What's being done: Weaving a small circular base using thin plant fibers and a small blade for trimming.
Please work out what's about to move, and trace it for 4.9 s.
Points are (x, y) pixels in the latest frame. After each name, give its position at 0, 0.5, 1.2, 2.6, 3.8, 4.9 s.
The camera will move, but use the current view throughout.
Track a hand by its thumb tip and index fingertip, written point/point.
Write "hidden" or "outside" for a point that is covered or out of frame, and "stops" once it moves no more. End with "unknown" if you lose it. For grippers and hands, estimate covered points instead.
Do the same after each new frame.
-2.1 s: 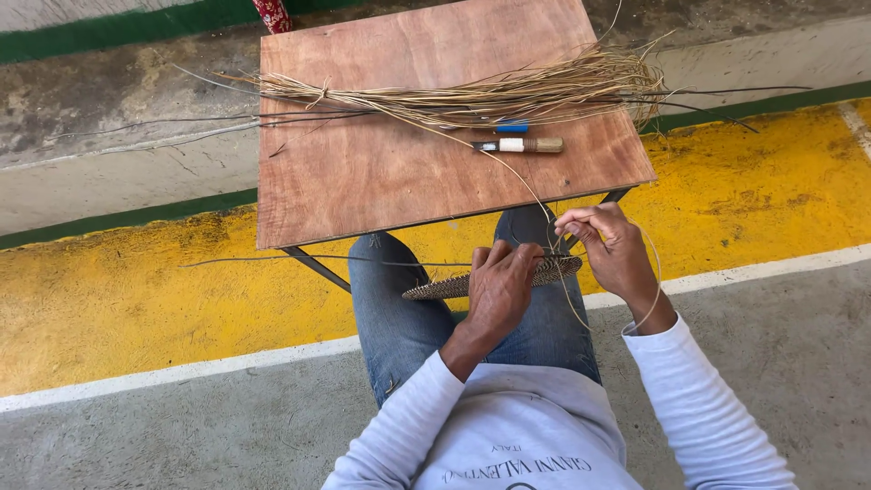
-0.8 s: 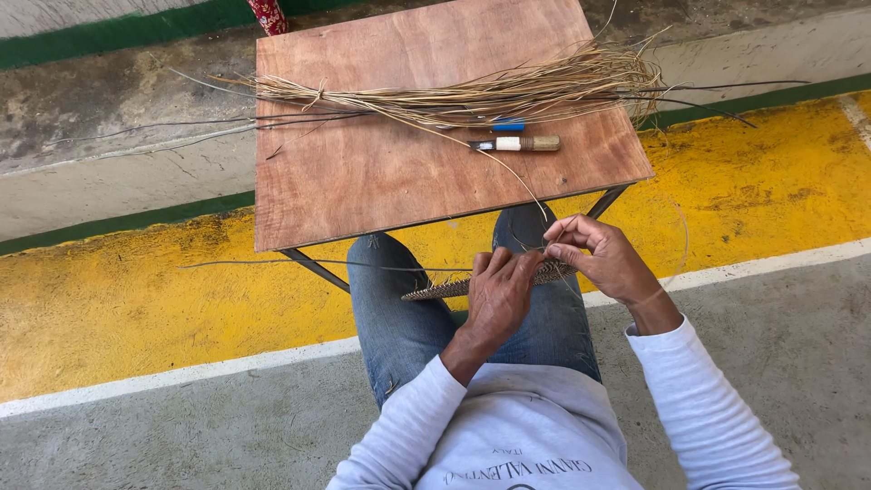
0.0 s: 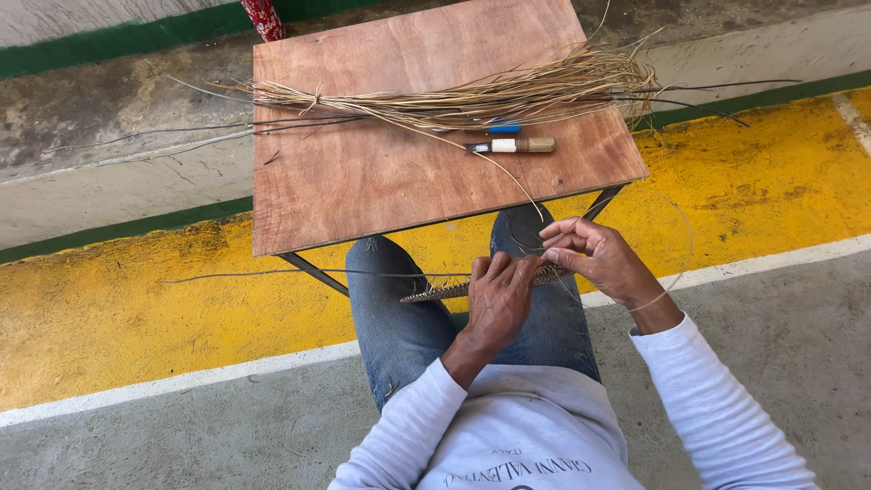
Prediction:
long pale weaving strand: (689, 248) (664, 278) (564, 277) (654, 220) (604, 281) (608, 280)
left hand: (536, 275)/(540, 260) (537, 274)/(538, 259) (541, 275)/(539, 264) (538, 295)/(543, 283) (535, 264)/(555, 241) (537, 257)/(555, 238)
right hand: (550, 255)/(544, 234) (549, 254)/(543, 229) (597, 206)/(592, 206) (720, 162)/(719, 155) (550, 227)/(551, 224) (673, 306)/(656, 300)

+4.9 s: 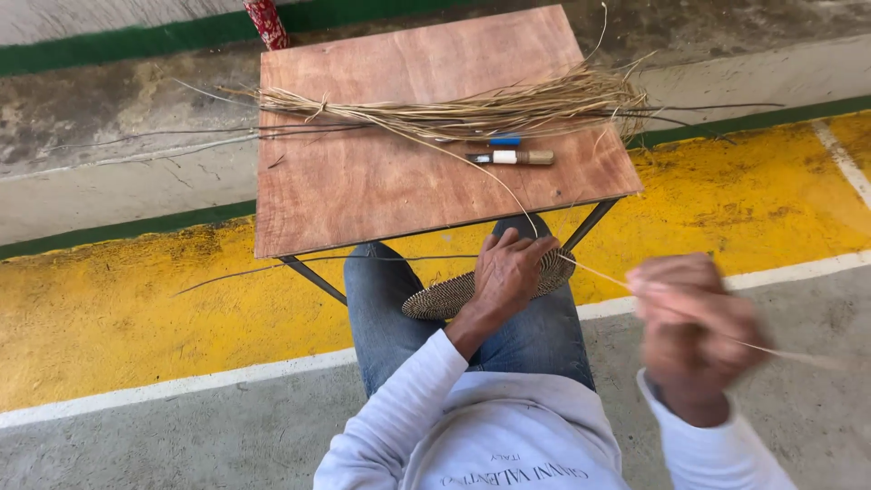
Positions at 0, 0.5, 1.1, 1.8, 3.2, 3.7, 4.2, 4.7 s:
blue-handled awl: (499, 142) (499, 142) (490, 132) (608, 236) (566, 311) (568, 306) (557, 313) (558, 309)
long pale weaving strand: (610, 279) (648, 234) (597, 144) (601, 259) (608, 264) (611, 277) (608, 282) (609, 285)
left hand: (536, 259)/(554, 241) (547, 258)/(543, 249) (548, 264)/(540, 255) (548, 248)/(539, 235) (544, 261)/(533, 253) stops
right hand: (672, 305)/(655, 299) (771, 166)/(704, 121) (495, 138)/(493, 128) (604, 244)/(606, 222) (566, 290)/(554, 259) (572, 283)/(553, 264) (558, 292)/(550, 266) (563, 287)/(548, 268)

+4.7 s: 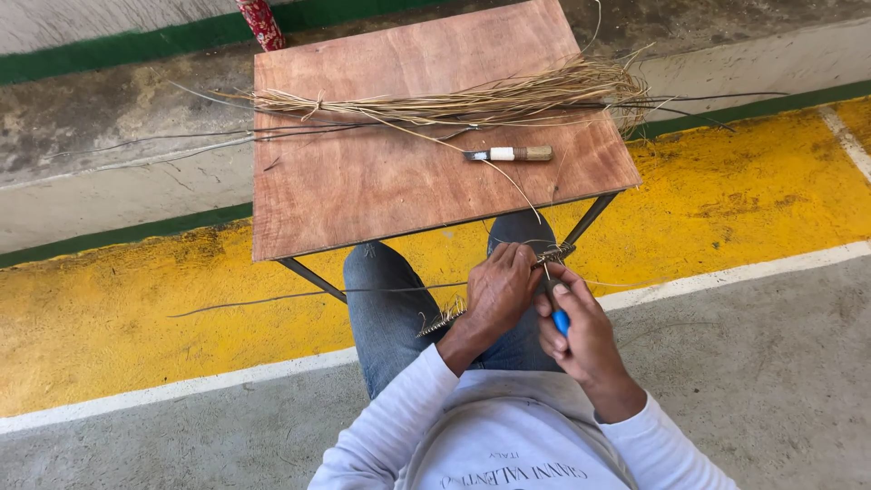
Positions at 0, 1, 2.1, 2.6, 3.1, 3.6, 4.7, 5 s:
round woven fiber base: (495, 290) (491, 288) (495, 281) (495, 281) (494, 281) (495, 281) (472, 287) (468, 285)
blue-handled awl: (557, 310) (545, 314) (538, 313) (539, 315) (540, 307) (536, 310) (482, 153) (480, 150)
long pale weaving strand: (608, 284) (608, 280) (614, 269) (614, 268) (612, 272) (609, 273) (548, 231) (542, 230)
left hand: (543, 269)/(530, 261) (529, 265)/(517, 259) (521, 265)/(508, 256) (517, 268)/(505, 259) (516, 269)/(504, 260) (515, 272)/(503, 262) (498, 282)/(487, 259) (497, 277)/(488, 256)
right hand: (562, 288)/(546, 270) (543, 292)/(534, 266) (534, 292)/(524, 266) (536, 293)/(523, 266) (538, 282)/(521, 268) (535, 283)/(517, 271) (483, 163)/(478, 148) (477, 156)/(473, 145)

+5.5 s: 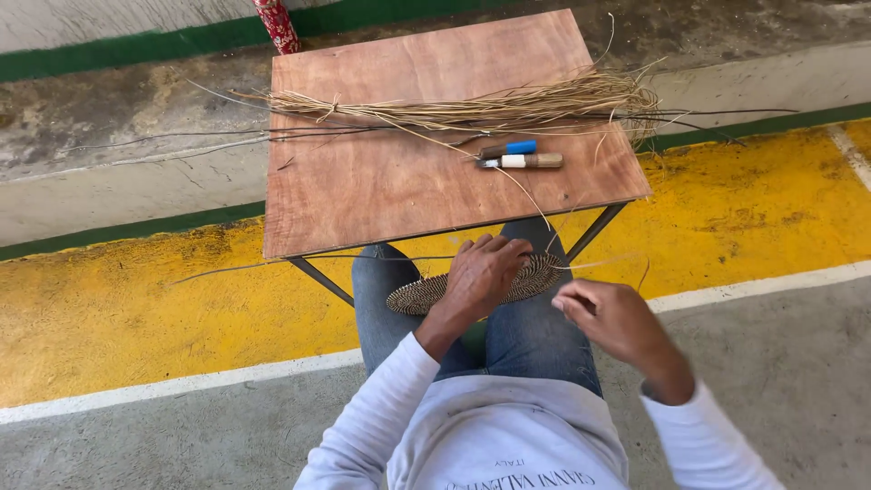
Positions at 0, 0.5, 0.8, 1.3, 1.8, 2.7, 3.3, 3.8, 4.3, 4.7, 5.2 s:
round woven fiber base: (474, 286) (483, 293) (484, 300) (483, 306) (484, 299) stops
long pale weaving strand: (592, 264) (587, 274) (599, 297) (600, 311) (598, 298) (600, 301) (599, 273) (586, 217) (503, 335) (631, 231) (560, 263)
left hand: (525, 266)/(526, 249) (524, 269)/(525, 259) (528, 289)/(524, 272) (538, 278)/(542, 265) (544, 275)/(540, 271) (541, 279)/(536, 275) (538, 278)/(531, 273) (536, 271)/(533, 266) (547, 277)/(532, 259) (535, 270)/(529, 271) (537, 282)/(537, 272)
right hand: (557, 306)/(558, 299) (553, 267)/(548, 257) (565, 288)/(553, 273) (561, 301)/(551, 283) (558, 284)/(559, 266) (551, 282)/(549, 274) (556, 271)/(557, 265) outside/(839, 240) (550, 269)/(546, 260) (756, 191)/(751, 201) (603, 247)/(597, 245)

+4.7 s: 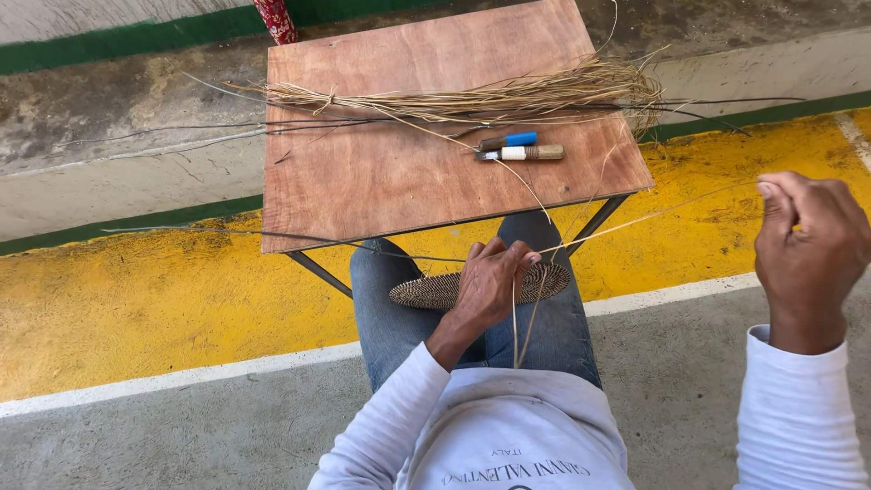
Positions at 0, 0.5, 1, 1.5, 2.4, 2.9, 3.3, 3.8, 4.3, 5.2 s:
long pale weaving strand: (633, 222) (560, 254) (544, 294) (543, 298) (556, 305) (597, 306) (631, 235) (564, 180) (567, 177) (647, 347)
left hand: (535, 261)/(529, 262) (536, 273)/(537, 263) (535, 273)/(535, 265) (535, 271)/(536, 264) (541, 267)/(540, 259) (537, 261)/(541, 251) (544, 262)/(540, 258) (530, 270)/(553, 250) stops
right hand: (763, 180)/(758, 191) (605, 238)/(599, 236) (565, 243)/(558, 243) (555, 249)/(547, 254) (555, 251)/(543, 255) (548, 276)/(557, 260) (558, 245)/(565, 242) (574, 232)/(579, 225) (551, 269)/(549, 259) (656, 333)/(648, 317)

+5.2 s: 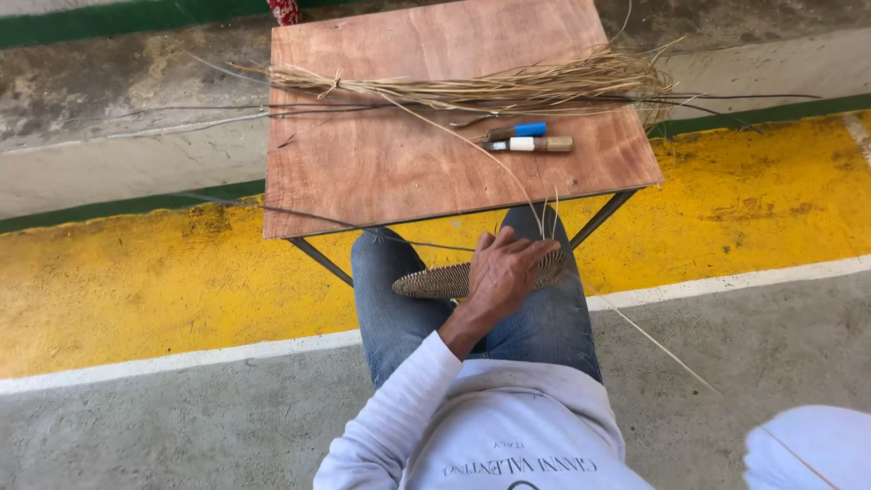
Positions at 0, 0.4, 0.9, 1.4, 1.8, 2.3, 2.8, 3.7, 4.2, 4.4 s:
long pale weaving strand: (653, 340) (563, 311) (568, 316) (677, 276) (667, 250) (594, 257) (600, 218) (648, 182) (560, 140) (561, 145)
left hand: (534, 262)/(555, 242) (528, 270)/(556, 245) (534, 265)/(535, 255) (531, 268)/(537, 253) (533, 269)/(534, 257) (537, 249)/(535, 243) (538, 249)/(532, 250) (537, 257)/(537, 248) (522, 264)/(548, 240) (531, 261)/(547, 237)
right hand: (662, 327)/(655, 311) (550, 227)/(544, 216) (551, 244)/(547, 244) (549, 248)/(546, 247) (545, 249)/(541, 252) (585, 238)/(581, 220) (554, 259)/(545, 253) (551, 241)/(555, 237) (567, 252)/(565, 239) (542, 258)/(545, 245)

